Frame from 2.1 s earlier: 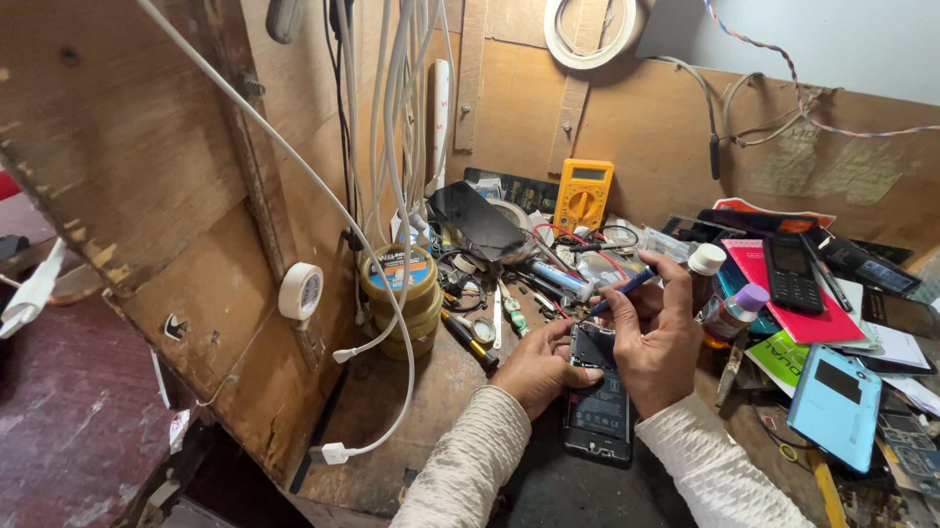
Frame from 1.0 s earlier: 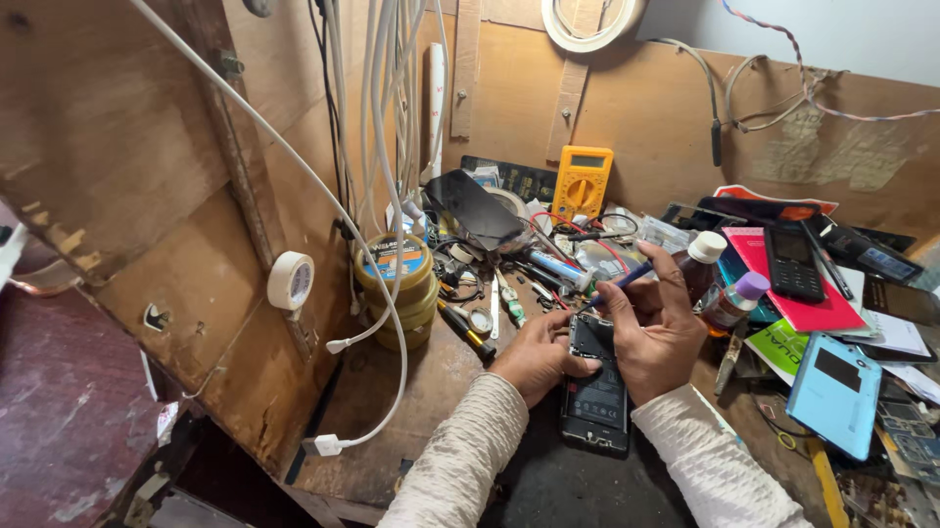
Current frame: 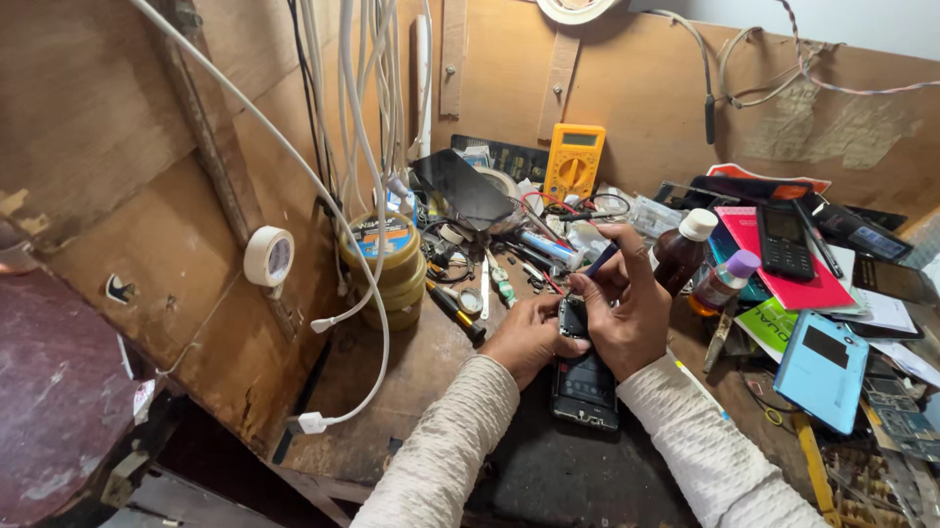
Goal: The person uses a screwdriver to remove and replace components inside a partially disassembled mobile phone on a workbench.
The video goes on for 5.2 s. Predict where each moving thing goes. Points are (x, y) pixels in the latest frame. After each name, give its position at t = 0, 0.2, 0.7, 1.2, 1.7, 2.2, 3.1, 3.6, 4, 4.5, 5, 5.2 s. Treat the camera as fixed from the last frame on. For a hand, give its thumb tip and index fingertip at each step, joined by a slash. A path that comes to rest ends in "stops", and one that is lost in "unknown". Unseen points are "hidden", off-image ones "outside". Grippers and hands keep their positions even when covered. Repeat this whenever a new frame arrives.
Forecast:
right hand: (573, 277)/(605, 225) (575, 277)/(605, 222) (573, 279)/(606, 228) (580, 272)/(609, 222) (573, 277)/(606, 226) (578, 273)/(610, 223) (576, 271)/(589, 229) (591, 288)/(609, 283) (589, 287)/(606, 284) (615, 294)/(611, 287) (597, 292)/(612, 288) (596, 289)/(605, 283)

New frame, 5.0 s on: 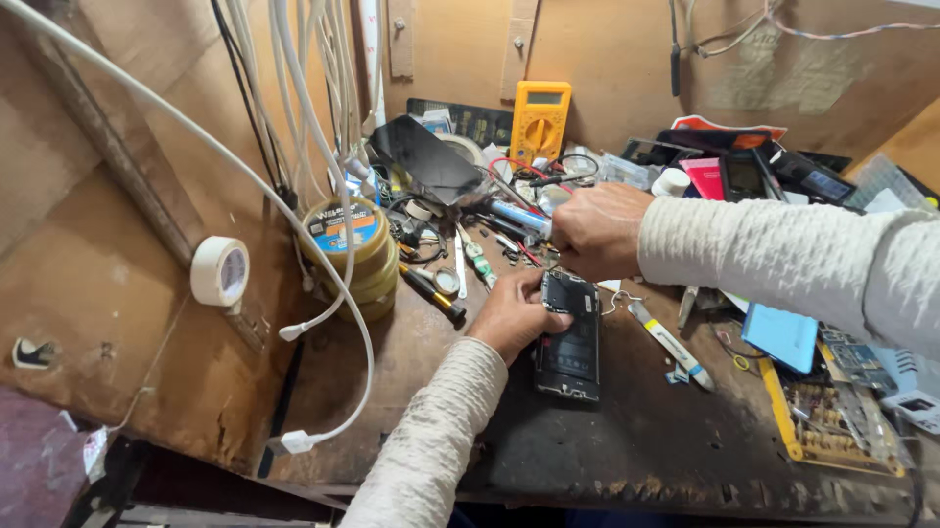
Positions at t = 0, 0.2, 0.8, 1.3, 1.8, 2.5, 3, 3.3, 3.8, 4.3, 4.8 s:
blue precision screwdriver: hidden hidden hidden hidden (570, 223) (587, 221) (582, 224) (582, 240) (584, 242) (581, 237) (588, 235)
left hand: (566, 323)/(575, 283) (567, 321)/(574, 286) (566, 324)/(571, 292) (568, 322)/(575, 278) (559, 322)/(569, 283) (558, 317)/(556, 293) (565, 322)/(567, 279) stops
right hand: (576, 260)/(589, 254) (574, 257)/(582, 250) (588, 263)/(589, 258) (567, 269)/(539, 252) (544, 236)/(565, 192) (569, 236)/(590, 186) (572, 234)/(597, 179) (584, 231)/(599, 184) (576, 238)/(601, 190) (582, 229)/(601, 178) (579, 239)/(602, 184)

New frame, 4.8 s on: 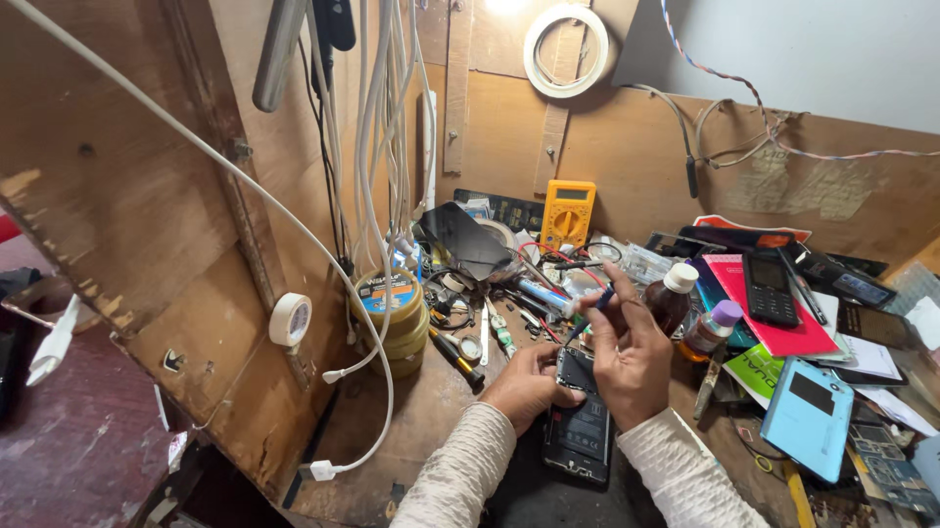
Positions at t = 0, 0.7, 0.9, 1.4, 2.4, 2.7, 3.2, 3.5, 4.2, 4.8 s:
partially disassembled black smartphone: (580, 415) (579, 415) (579, 414) (577, 417) (580, 421) (578, 418) (574, 403) (598, 346) (616, 341) (566, 415)
blue precision screwdriver: (593, 312) (617, 312) (627, 314) (574, 326) (551, 339) (572, 330) (651, 383) (657, 392) (666, 394) (696, 388)
left hand: (580, 400)/(584, 357) (580, 399)/(583, 355) (579, 401)/(580, 358) (576, 397)/(581, 351) (582, 396)/(585, 358) (577, 396)/(581, 358) (577, 388)/(581, 356) (579, 363)/(597, 345) (590, 360)/(619, 328) (567, 394)/(569, 369)
right hand: (586, 316)/(605, 270) (612, 315)/(643, 269) (622, 318)/(651, 270) (572, 346)/(577, 338) (575, 349)/(574, 333) (579, 345)/(583, 333) (630, 387)/(635, 388) (636, 395)/(642, 395) (643, 398)/(648, 396) (685, 387)/(659, 400)

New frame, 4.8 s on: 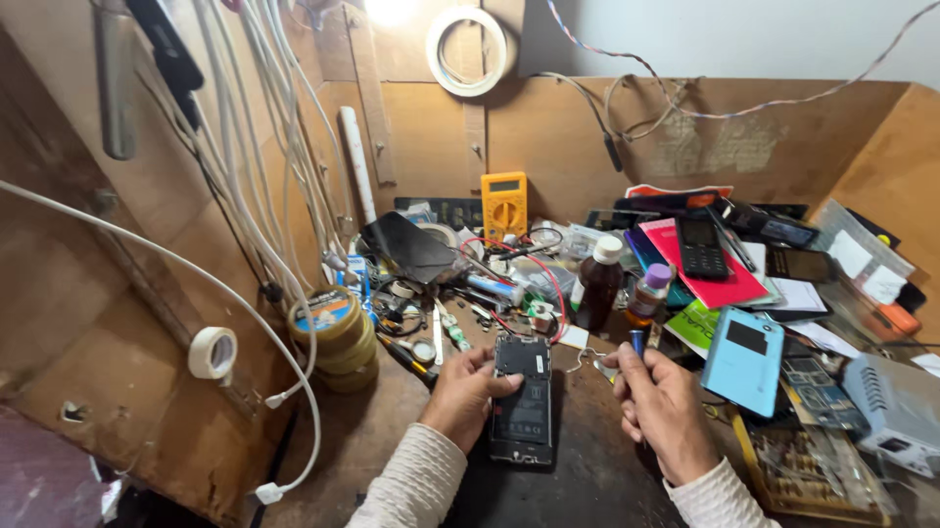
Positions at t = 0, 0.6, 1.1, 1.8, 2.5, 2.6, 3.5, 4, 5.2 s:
blue precision screwdriver: (636, 352) (612, 357) (601, 370) (607, 408) (605, 402) (603, 399) (593, 398) (583, 402) (566, 398)
left hand: (519, 379)/(520, 355) (513, 384)/(515, 346) (511, 383)/(513, 340) (513, 384)/(507, 328) (513, 380)/(509, 326) (514, 380)/(508, 326) (511, 379)/(511, 332) (510, 381)/(503, 323) (507, 377)/(503, 327)
right hand: (625, 353)/(606, 370) (612, 343)/(605, 342) (591, 369)/(600, 358) (602, 413)/(610, 399) (588, 392)/(598, 385) (587, 394)/(598, 384) (578, 389)/(586, 376) (570, 396)/(575, 385) (560, 395)/(559, 380)

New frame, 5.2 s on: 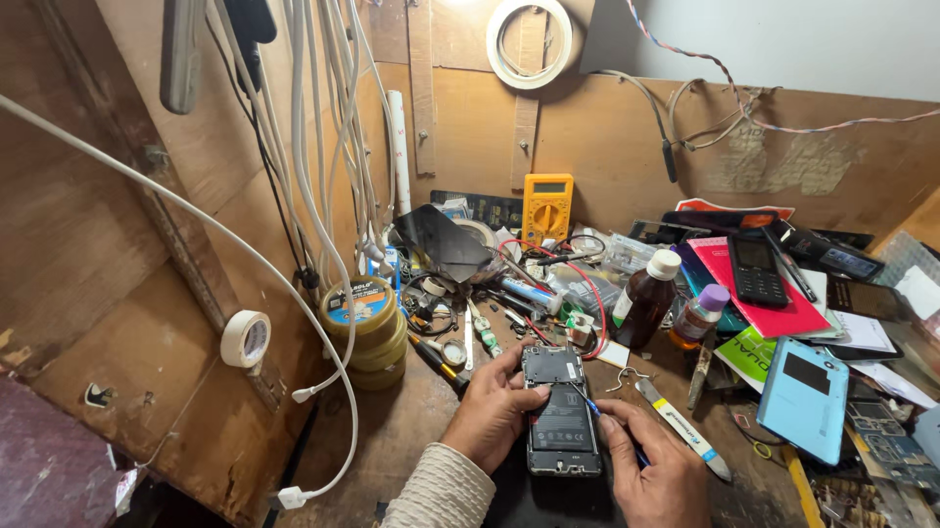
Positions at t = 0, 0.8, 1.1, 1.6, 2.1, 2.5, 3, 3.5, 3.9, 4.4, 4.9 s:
partially disassembled black smartphone: (560, 411) (557, 411) (560, 412) (558, 388) (556, 380) (557, 383) stops
blue precision screwdriver: (609, 422) (624, 421) (612, 421) (603, 398) (591, 380) (590, 374) (594, 376) (604, 377) (603, 377) (622, 372) (618, 371)
left hand: (546, 393)/(541, 339) (548, 394)/(542, 334) (549, 395)/(542, 334) (546, 370)/(539, 321) (542, 364)/(539, 318) stops
right hand: (604, 419)/(602, 403) (613, 420)/(619, 400) (603, 420)/(603, 399) (598, 397)/(597, 378) (593, 397)/(590, 370) (598, 395)/(592, 367) (602, 391)/(599, 362) (607, 389)/(604, 361) (607, 389)/(600, 365) (623, 374)/(620, 356) (619, 373)/(615, 355)

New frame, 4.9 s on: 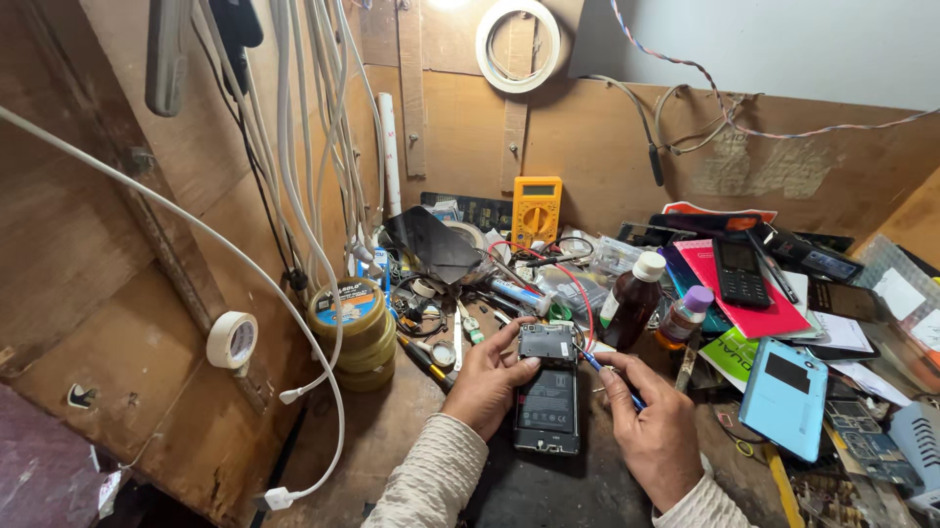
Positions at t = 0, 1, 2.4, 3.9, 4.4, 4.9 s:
partially disassembled black smartphone: (546, 389) (544, 387) (544, 399) (550, 411) stops
blue precision screwdriver: (605, 371) (597, 366) (649, 372) (635, 318) (614, 314) (613, 315)
left hand: (538, 362)/(535, 318) (533, 363)/(534, 316) (534, 371)/(536, 334) (542, 387)/(541, 344) stops
right hand: (606, 373)/(602, 355) (606, 373)/(593, 355) (639, 375)/(635, 367) (622, 319)/(661, 277) (602, 316)/(634, 277) (601, 318)/(634, 279)

